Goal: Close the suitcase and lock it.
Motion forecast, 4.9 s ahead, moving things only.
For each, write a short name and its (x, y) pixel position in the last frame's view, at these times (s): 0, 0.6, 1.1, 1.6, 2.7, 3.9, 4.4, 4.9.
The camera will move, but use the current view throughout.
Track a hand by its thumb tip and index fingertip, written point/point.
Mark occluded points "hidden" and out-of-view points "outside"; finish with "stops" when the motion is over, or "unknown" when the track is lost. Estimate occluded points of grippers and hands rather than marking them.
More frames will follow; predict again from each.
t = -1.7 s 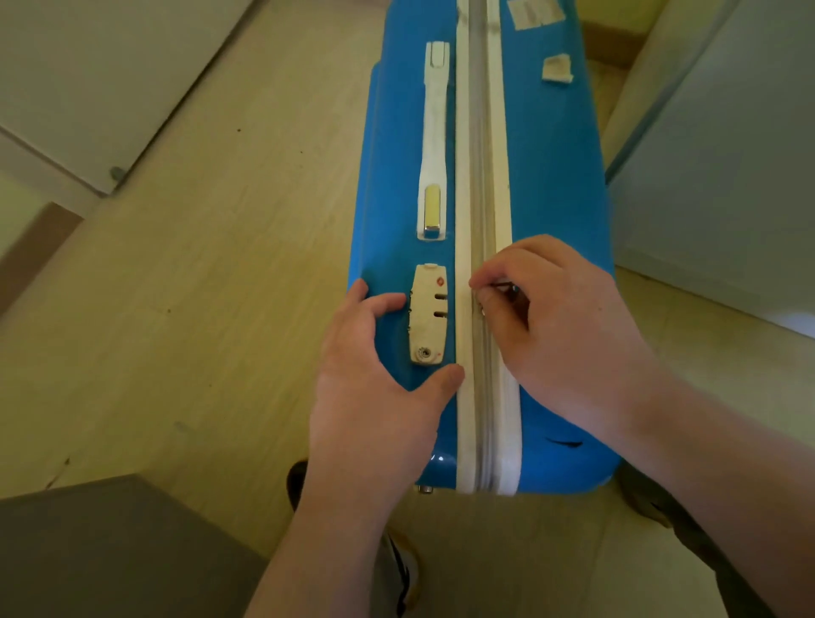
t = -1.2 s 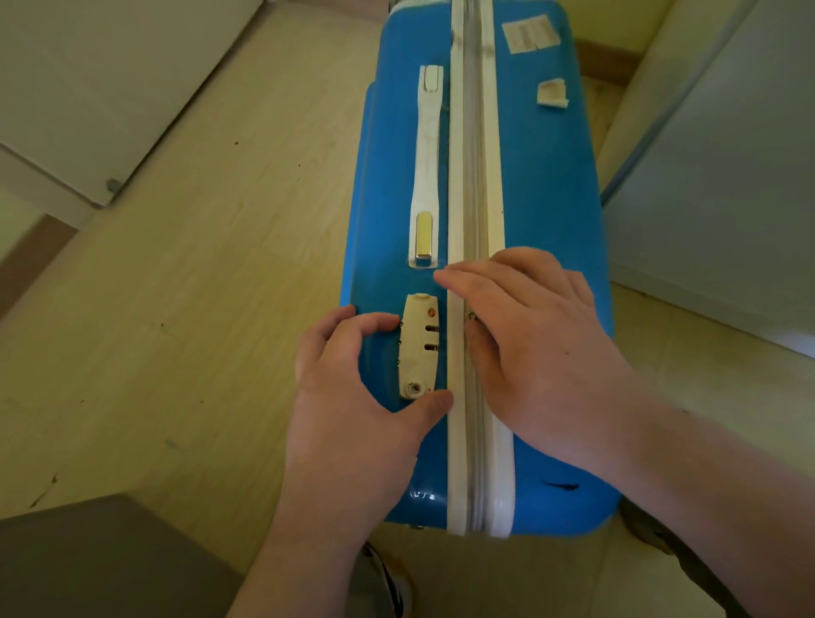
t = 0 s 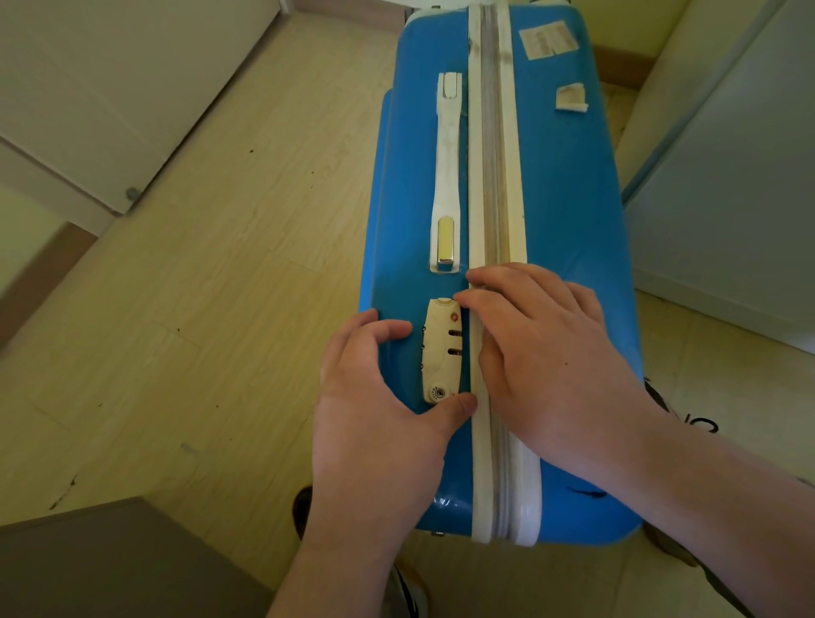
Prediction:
left hand: (486, 398)/(420, 319) (489, 396)/(433, 323) (485, 397)/(438, 328) (486, 395)/(433, 322) (485, 394)/(437, 314) (486, 397)/(438, 331) (482, 396)/(437, 321) (484, 393)/(438, 315)

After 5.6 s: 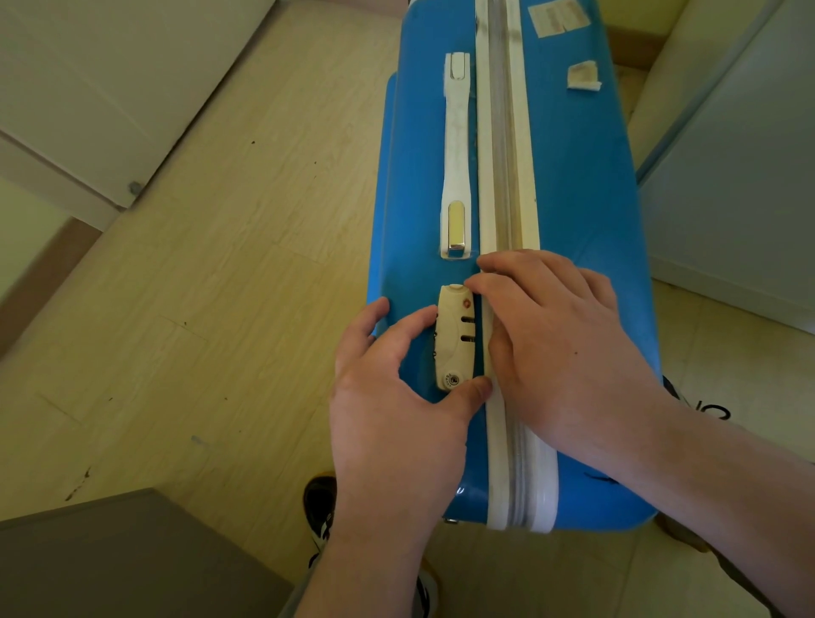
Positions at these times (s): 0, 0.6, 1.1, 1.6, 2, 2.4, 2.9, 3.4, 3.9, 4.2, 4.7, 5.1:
left hand: (501, 382)/(449, 302) (500, 387)/(446, 345) (496, 384)/(445, 322) (503, 381)/(448, 345) (502, 385)/(451, 343) (499, 383)/(452, 336) (503, 381)/(438, 324) (500, 385)/(455, 330) (509, 382)/(435, 326) (506, 383)/(447, 337) (501, 385)/(450, 326) (507, 383)/(440, 333)

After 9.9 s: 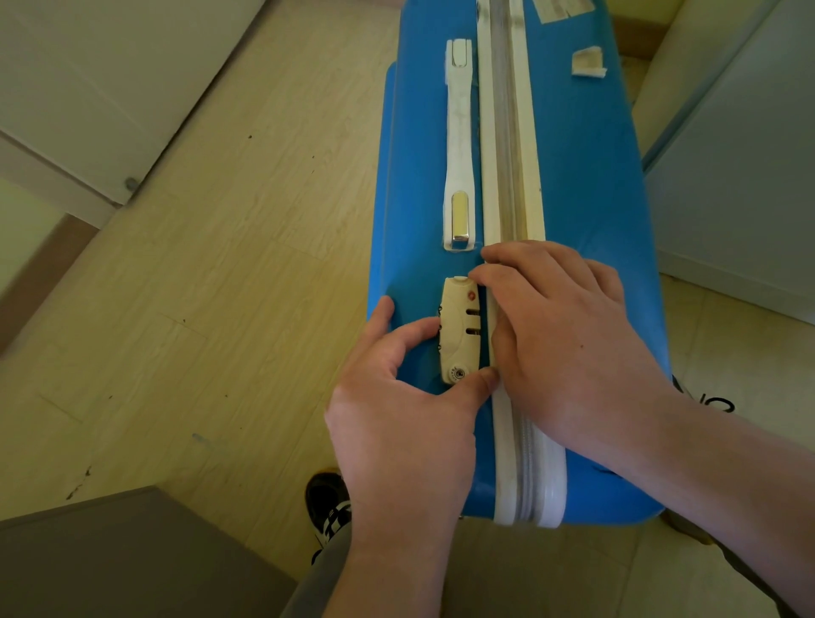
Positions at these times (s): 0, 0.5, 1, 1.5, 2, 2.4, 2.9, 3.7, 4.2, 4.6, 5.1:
left hand: (510, 379)/(457, 323) (515, 376)/(451, 331) (510, 378)/(457, 328) (513, 375)/(443, 312) (511, 381)/(461, 316) (512, 375)/(445, 326) (511, 377)/(450, 351) (510, 376)/(454, 345) (509, 376)/(442, 346) (510, 378)/(455, 347) (512, 377)/(449, 348)

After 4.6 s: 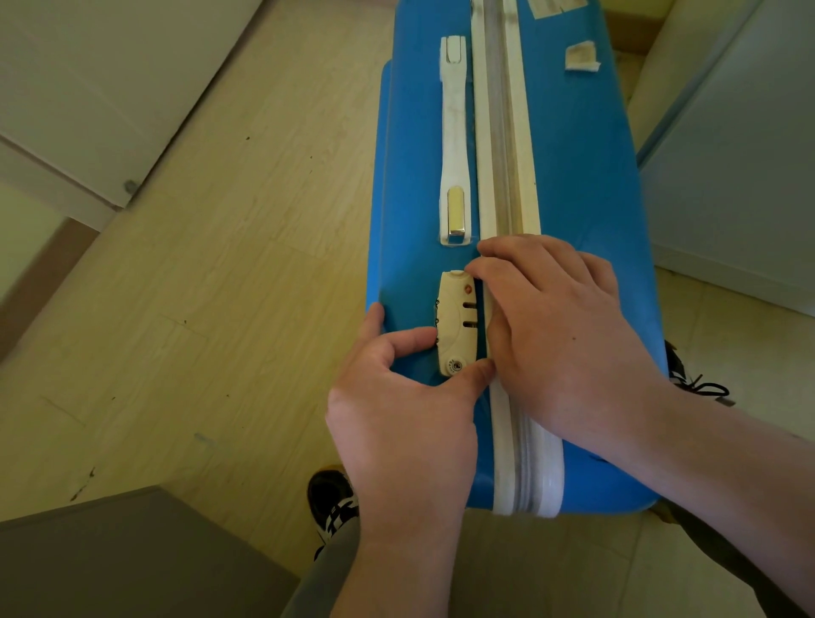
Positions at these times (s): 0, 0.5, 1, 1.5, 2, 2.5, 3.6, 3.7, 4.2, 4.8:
left hand: (506, 369)/(452, 339) (509, 368)/(446, 340) (507, 364)/(454, 338) (509, 367)/(451, 344) (511, 364)/(432, 326) (509, 366)/(454, 337) (510, 364)/(445, 339) (510, 364)/(452, 343) (510, 363)/(446, 333) (512, 363)/(458, 331)

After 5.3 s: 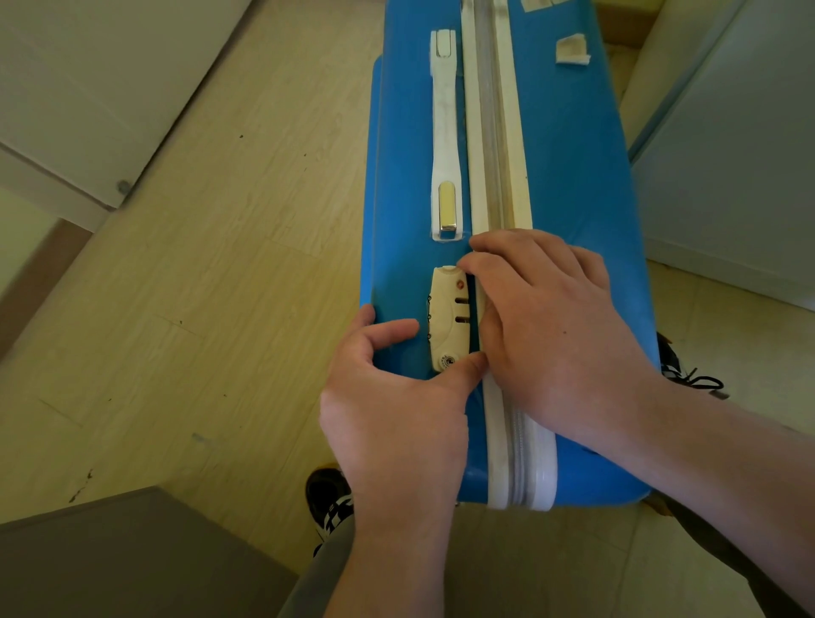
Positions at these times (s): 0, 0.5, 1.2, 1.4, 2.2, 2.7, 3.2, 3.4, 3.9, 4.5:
blue hard-shell suitcase: (500, 228) (503, 228) (583, 245) (600, 246) (594, 253) stops
left hand: (495, 357)/(421, 321) (488, 387)/(453, 253) (584, 419)/(536, 283) (610, 421)/(553, 282) (609, 424)/(567, 297) (599, 418)/(555, 290) stops
right hand: (488, 305)/(470, 262) (497, 299)/(498, 249) (588, 328)/(574, 322) (608, 327)/(583, 319) (580, 310)/(557, 299) (561, 311)/(549, 320) (568, 339)/(552, 323) (572, 342)/(555, 307) (579, 334)/(561, 325) (582, 344)/(584, 333)

